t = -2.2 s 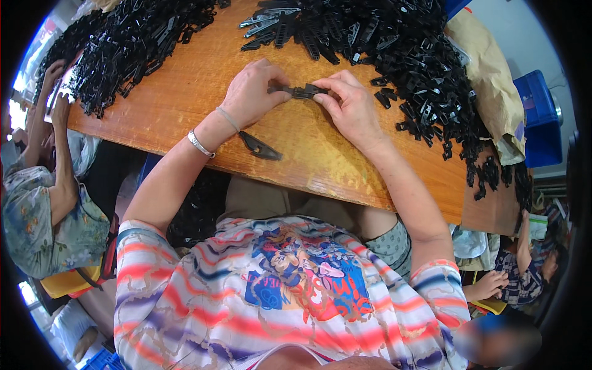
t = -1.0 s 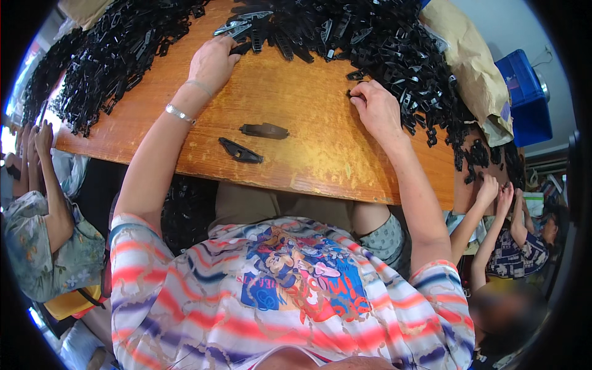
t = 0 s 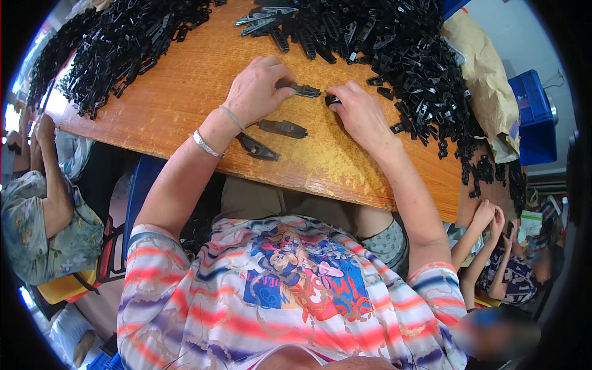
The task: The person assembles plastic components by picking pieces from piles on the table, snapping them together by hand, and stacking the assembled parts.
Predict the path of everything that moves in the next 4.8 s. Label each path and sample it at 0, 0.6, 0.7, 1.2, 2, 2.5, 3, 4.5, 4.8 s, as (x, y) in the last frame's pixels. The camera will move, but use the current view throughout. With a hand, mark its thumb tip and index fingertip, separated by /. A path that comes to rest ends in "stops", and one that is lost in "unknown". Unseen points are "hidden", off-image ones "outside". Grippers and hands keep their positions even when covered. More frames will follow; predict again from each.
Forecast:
long black plastic clip body: (300, 90) (297, 89) (297, 87) (297, 117) stops
small black plastic clip piece: (332, 99) (320, 88) (315, 86) hidden hidden hidden hidden hidden hidden
long black plastic clip body: hidden hidden hidden hidden (302, 84) (298, 82) (294, 81) (305, 109) (305, 109)
small black plastic clip piece: hidden hidden hidden (372, 83) (335, 102) (336, 98) (315, 77) hidden hidden
small black plastic clip piece: hidden hidden hidden hidden hidden hidden hidden (378, 94) (365, 98)
left hand: (290, 91)/(288, 80) (291, 90)/(288, 81) (290, 89)/(287, 81) (277, 64)/(286, 53) (303, 82)/(306, 76) (293, 77)/(289, 70) (288, 85)/(282, 78) (302, 47)/(310, 45) (308, 57)/(306, 41)
right hand: (334, 104)/(333, 93) (315, 97)/(318, 85) (307, 96)/(309, 83) (366, 91)/(360, 77) (334, 111)/(334, 99) (337, 106)/(337, 95) (311, 84)/(311, 72) (378, 100)/(379, 90) (354, 107)/(368, 102)

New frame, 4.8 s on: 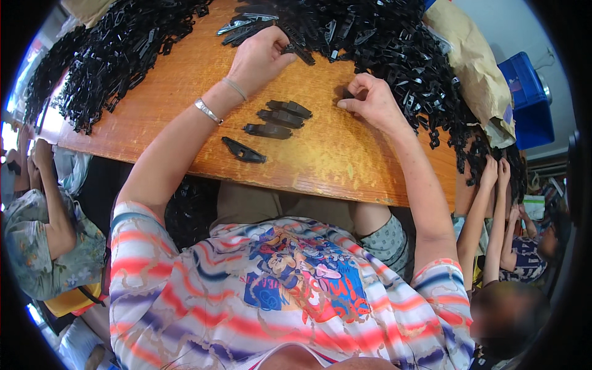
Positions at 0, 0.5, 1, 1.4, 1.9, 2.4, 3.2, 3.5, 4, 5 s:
long black plastic clip body: (288, 49) (284, 75) (280, 80) (286, 80) (292, 83) (293, 101) stops
small black plastic clip piece: (350, 94) (318, 88) (307, 79) (310, 80) (300, 83) hidden hidden hidden hidden hidden
long black plastic clip body: hidden hidden hidden hidden hidden hidden (302, 71) (292, 71) (293, 72) (295, 96)
small black plastic clip piece: hidden hidden hidden hidden hidden (354, 73) (340, 92) (318, 73) (307, 73) hidden
left hand: (290, 59)/(286, 44) (281, 76)/(277, 67) (282, 84)/(278, 74) (282, 84)/(279, 76) (282, 88)/(282, 78) (295, 58)/(299, 51) (294, 72)/(292, 64) (289, 74)/(285, 64) (285, 74)/(282, 67) (299, 47)/(301, 30)
right hand: (340, 104)/(353, 98) (307, 94)/(311, 82) (301, 88)/(307, 76) (308, 89)/(311, 77) (296, 92)/(300, 81) (356, 78)/(355, 68) (338, 97)/(338, 84) (313, 82)/(316, 69) (300, 80)/(303, 69) (346, 65)/(355, 58)

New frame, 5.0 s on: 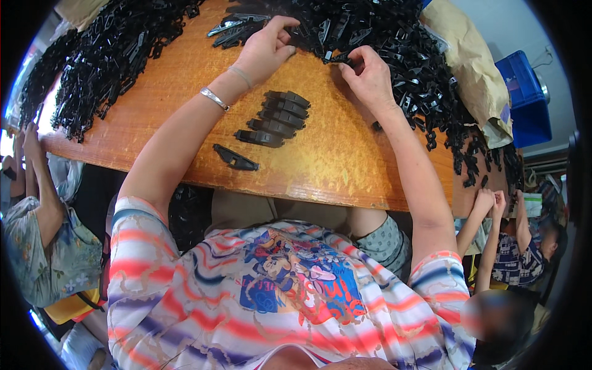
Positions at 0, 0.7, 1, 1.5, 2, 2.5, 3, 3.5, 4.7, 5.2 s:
long black plastic clip body: (294, 39) (292, 74) (289, 74) (292, 71) (297, 90) (297, 90) (297, 90) (297, 90) (297, 90) hidden
small black plastic clip piece: (343, 60) (324, 89) (313, 72) (306, 71) hidden hidden hidden hidden hidden hidden
long black plastic clip body: hidden hidden hidden hidden hidden (306, 63) (298, 70) (300, 68) (299, 81) hidden
small black plastic clip piece: hidden hidden hidden hidden (355, 68) (336, 80) (330, 81) (338, 82) (311, 80) hidden
left hand: (293, 48)/(295, 31) (283, 77)/(282, 66) (284, 78)/(281, 71) (288, 77)/(285, 70) (297, 47)/(305, 35) (299, 62)/(301, 55) (297, 58)/(294, 56) (295, 75)/(290, 65) (288, 94)/(291, 65) (230, 187)/(230, 145)
right hand: (342, 66)/(351, 58) (325, 90)/(332, 82) (316, 82)/(318, 72) (304, 80)/(307, 71) (364, 72)/(361, 61) (341, 86)/(348, 78) (333, 72)/(342, 81) (338, 86)/(338, 74) (313, 86)/(310, 65) (237, 147)/(233, 119)

